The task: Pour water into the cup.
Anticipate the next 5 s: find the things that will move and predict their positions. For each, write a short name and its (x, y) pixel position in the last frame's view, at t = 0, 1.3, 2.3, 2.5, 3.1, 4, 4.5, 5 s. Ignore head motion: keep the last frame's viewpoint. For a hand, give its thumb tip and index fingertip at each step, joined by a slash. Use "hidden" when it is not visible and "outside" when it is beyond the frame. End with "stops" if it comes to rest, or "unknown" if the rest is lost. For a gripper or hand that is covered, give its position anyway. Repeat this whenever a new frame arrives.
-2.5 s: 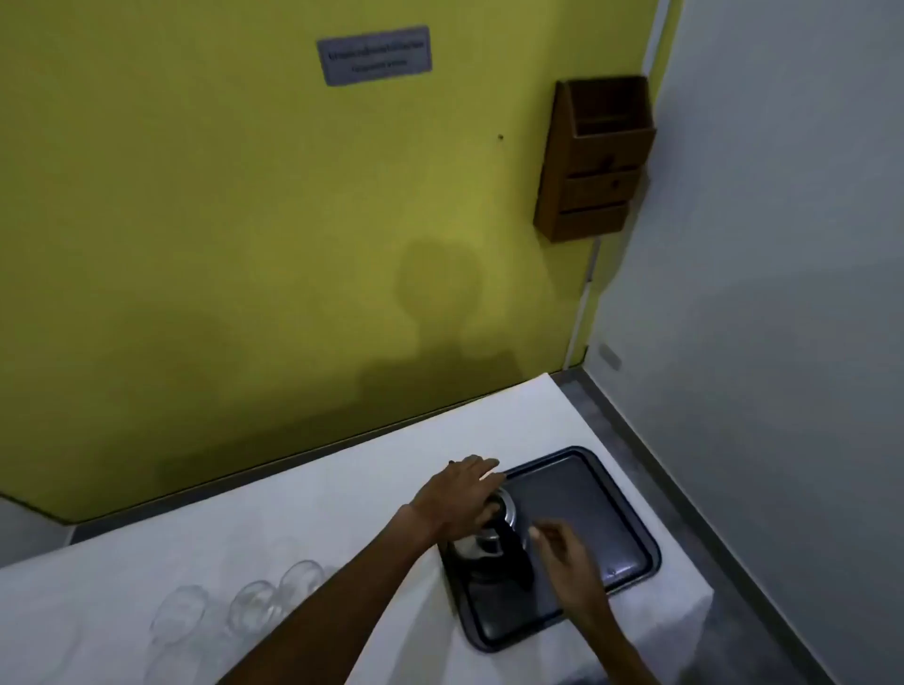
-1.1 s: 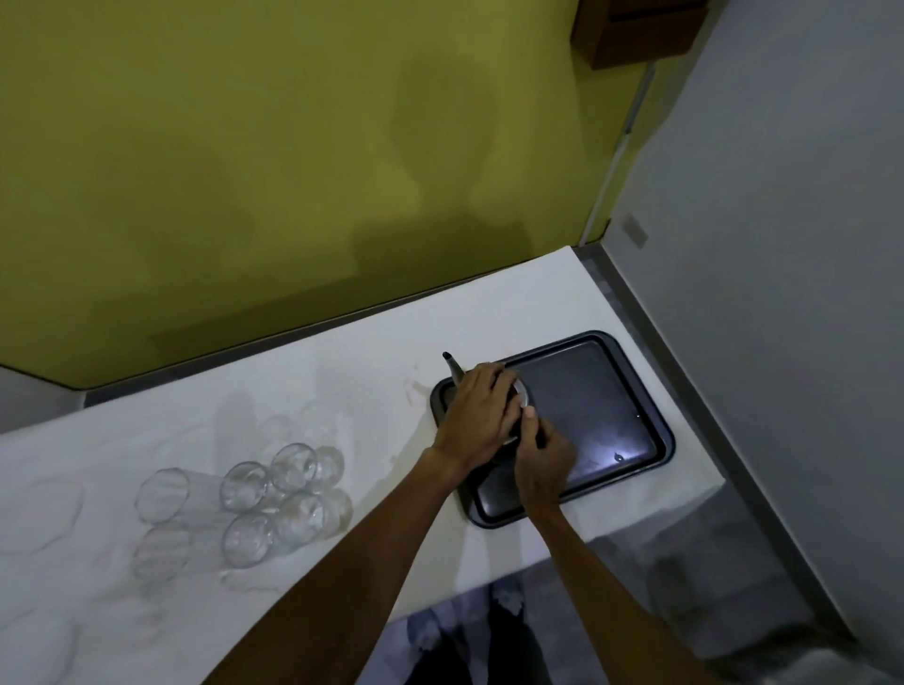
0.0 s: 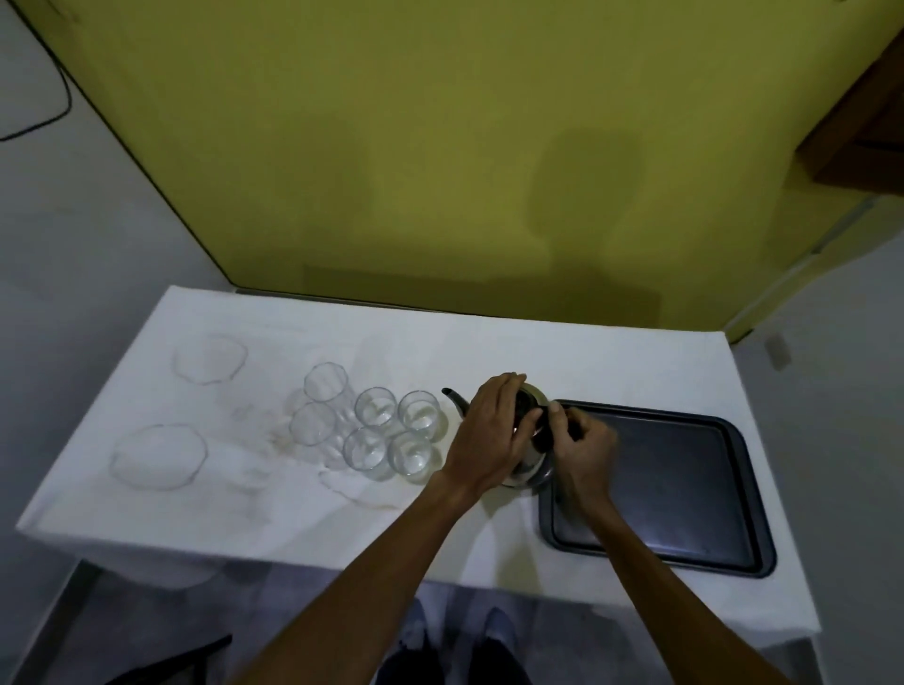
steel kettle with black handle: (520, 438) (503, 438) (511, 433) (512, 434) (507, 444) (507, 460) stops
left hand: (534, 405)/(521, 378) (500, 404)/(493, 382) (500, 397)/(495, 378) (500, 398)/(494, 379) (523, 406)/(508, 381) (494, 430)/(484, 408) (491, 428)/(485, 410) (491, 427)/(492, 415)
right hand: (554, 402)/(548, 434) (517, 395)/(542, 432) (521, 390)/(544, 424) (521, 392)/(547, 425) (540, 401)/(533, 427) (510, 417)/(545, 444) stops

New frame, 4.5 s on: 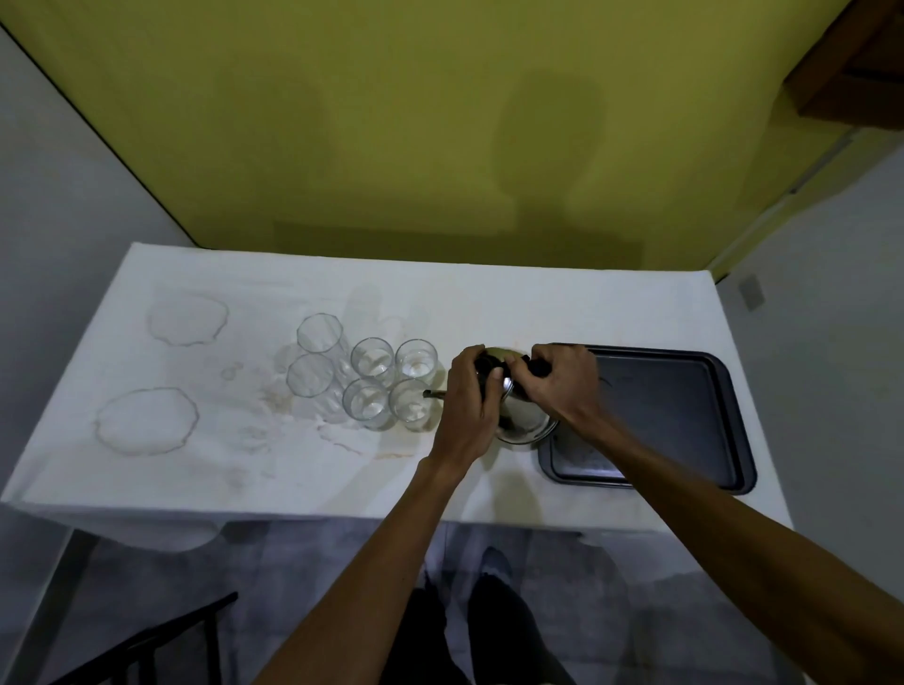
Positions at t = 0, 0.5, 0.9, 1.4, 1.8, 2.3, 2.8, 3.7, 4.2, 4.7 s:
steel kettle with black handle: (514, 401) (519, 402) (519, 401) (521, 403) (518, 409) (495, 401) (472, 391) (484, 392) stops
left hand: (497, 367)/(489, 351) (497, 367)/(497, 355) (498, 366)/(499, 355) (501, 366)/(497, 352) (515, 370)/(504, 350) (496, 356)/(476, 335) (451, 347)/(437, 329) (459, 348)/(447, 330) stops
right hand: (513, 354)/(546, 382) (516, 355)/(552, 384) (518, 353)/(551, 385) (520, 354)/(554, 385) (532, 359)/(554, 393) (515, 347)/(534, 387) (471, 335)/(506, 368) (484, 335)/(524, 367) stops

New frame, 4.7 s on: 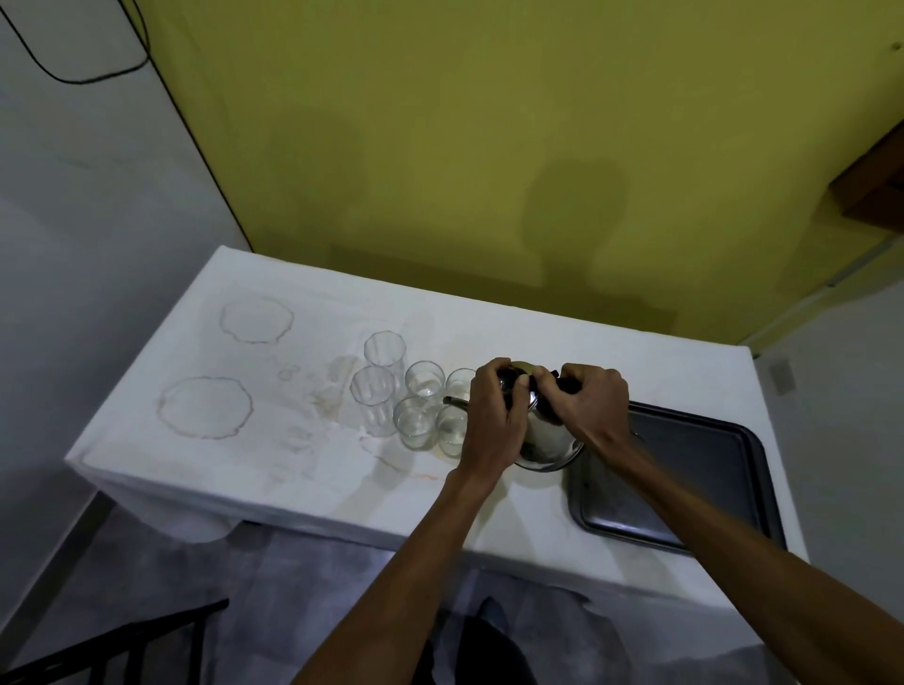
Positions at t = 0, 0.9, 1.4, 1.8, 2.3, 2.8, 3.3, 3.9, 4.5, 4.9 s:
steel kettle with black handle: (537, 421) (537, 422) (533, 423) (531, 410) (531, 388) stops
left hand: (522, 375)/(513, 364) (519, 375)/(512, 366) (535, 379)/(521, 367) (545, 360)/(526, 350) (523, 335)/(516, 329) stops
right hand: (541, 367)/(573, 403) (539, 369)/(579, 402) (553, 371)/(573, 411) (562, 356)/(572, 401) (543, 330)/(566, 369) (536, 335)/(568, 370) (541, 338)/(572, 374) stops

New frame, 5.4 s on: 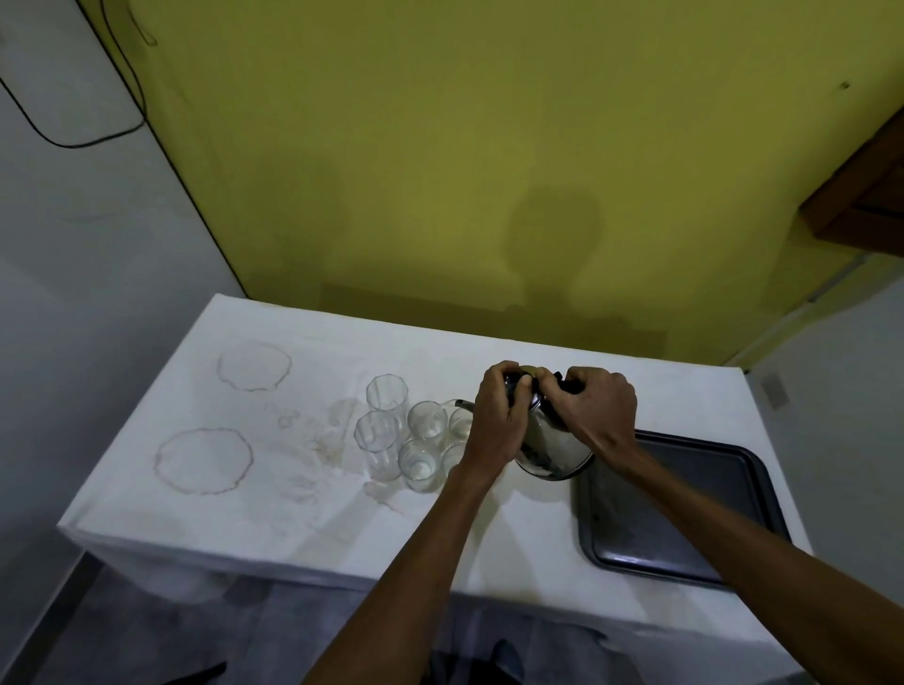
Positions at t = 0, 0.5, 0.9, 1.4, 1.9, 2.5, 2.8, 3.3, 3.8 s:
steel kettle with black handle: (544, 428) (540, 433) (524, 421) (494, 425) (488, 434) (486, 437) (482, 435) (480, 432) (480, 427)
left hand: (522, 376)/(519, 370) (545, 379)/(529, 373) (544, 362)/(523, 350) (482, 368)/(472, 361) (460, 379)/(457, 374) (458, 384)/(441, 366) (459, 391)/(418, 369) (462, 398)/(422, 382) (459, 396)/(433, 379)
right hand: (545, 370)/(581, 406) (560, 375)/(580, 418) (561, 359)/(561, 399) (500, 360)/(530, 400) (480, 373)/(523, 403) (477, 373)/(517, 407) (473, 367)/(514, 402) (467, 366)/(507, 400) (463, 366)/(507, 397)

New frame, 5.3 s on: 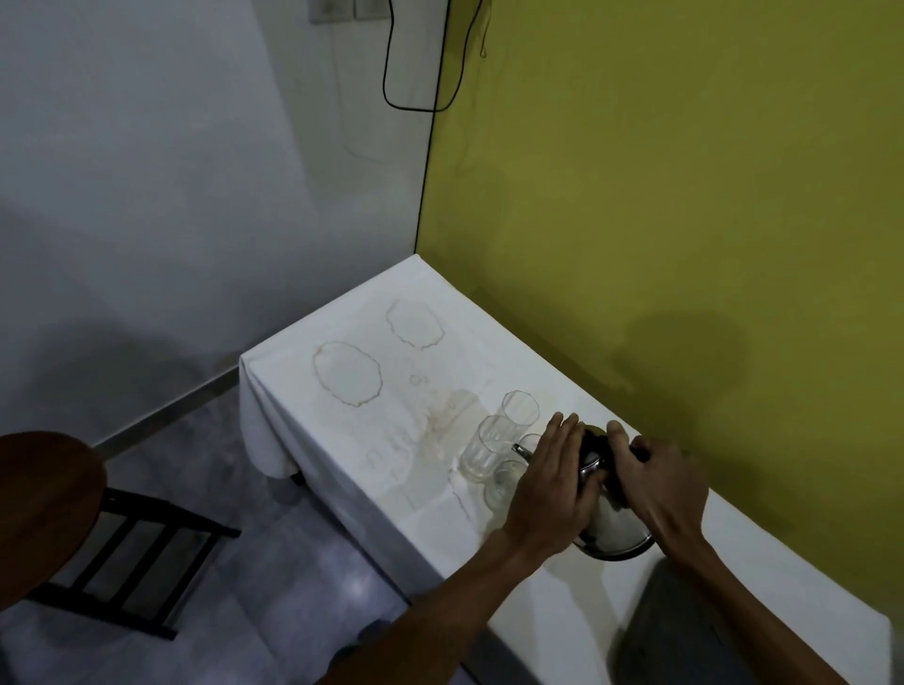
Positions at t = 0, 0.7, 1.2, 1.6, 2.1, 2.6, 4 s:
steel kettle with black handle: (599, 499) (608, 489) (619, 480) (624, 480) (623, 489) (602, 494) (625, 445)
left hand: (594, 461)/(578, 423) (603, 457)/(580, 415) (619, 450)/(587, 405) (623, 449)/(588, 403) (624, 454)/(595, 410) (634, 474)/(621, 427) (635, 430)/(593, 379)
right hand: (616, 425)/(633, 481) (619, 414)/(641, 471) (627, 402)/(651, 457) (628, 398)/(657, 452) (637, 409)/(653, 466) (660, 444)/(642, 494) (627, 373)/(657, 421)

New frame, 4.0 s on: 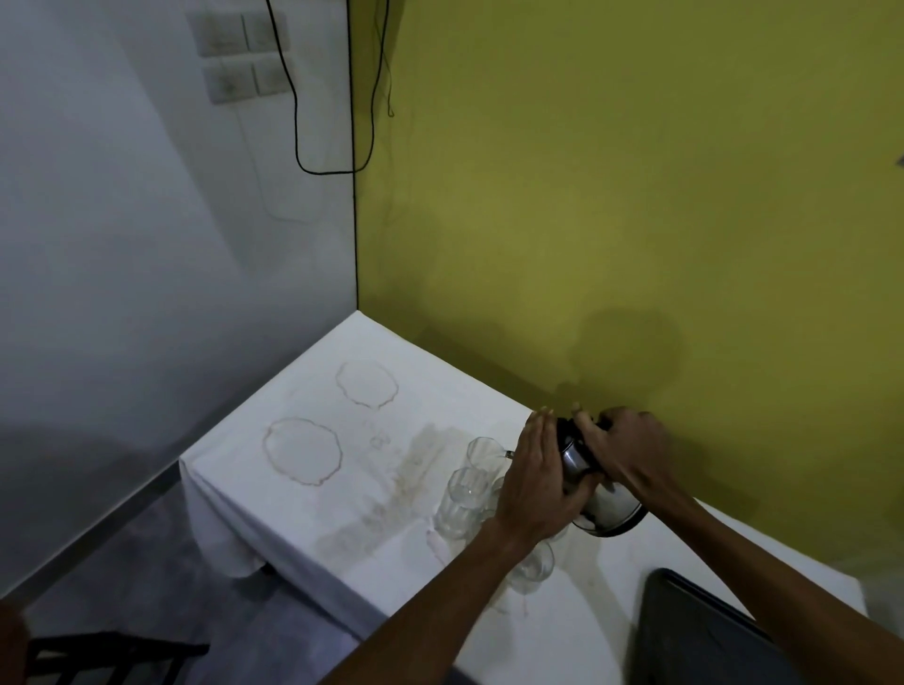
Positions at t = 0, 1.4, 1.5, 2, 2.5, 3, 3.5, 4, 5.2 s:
steel kettle with black handle: (592, 479) (605, 468) (606, 466) (607, 461) (602, 464) (599, 466) (598, 464) (599, 460) (591, 455)
left hand: (597, 464)/(549, 417) (611, 454)/(555, 407) (610, 451)/(554, 405) (613, 449)/(552, 401) (607, 451)/(549, 404) (604, 454)/(547, 407) (600, 451)/(548, 406) (599, 447)/(544, 403) (589, 443)/(537, 401)
right hand: (579, 407)/(616, 449) (585, 396)/(627, 432) (585, 394)/(627, 429) (586, 390)/(626, 423) (579, 393)/(621, 427) (574, 400)/(620, 431) (572, 397)/(616, 428) (573, 395)/(616, 425) (559, 393)/(604, 418)

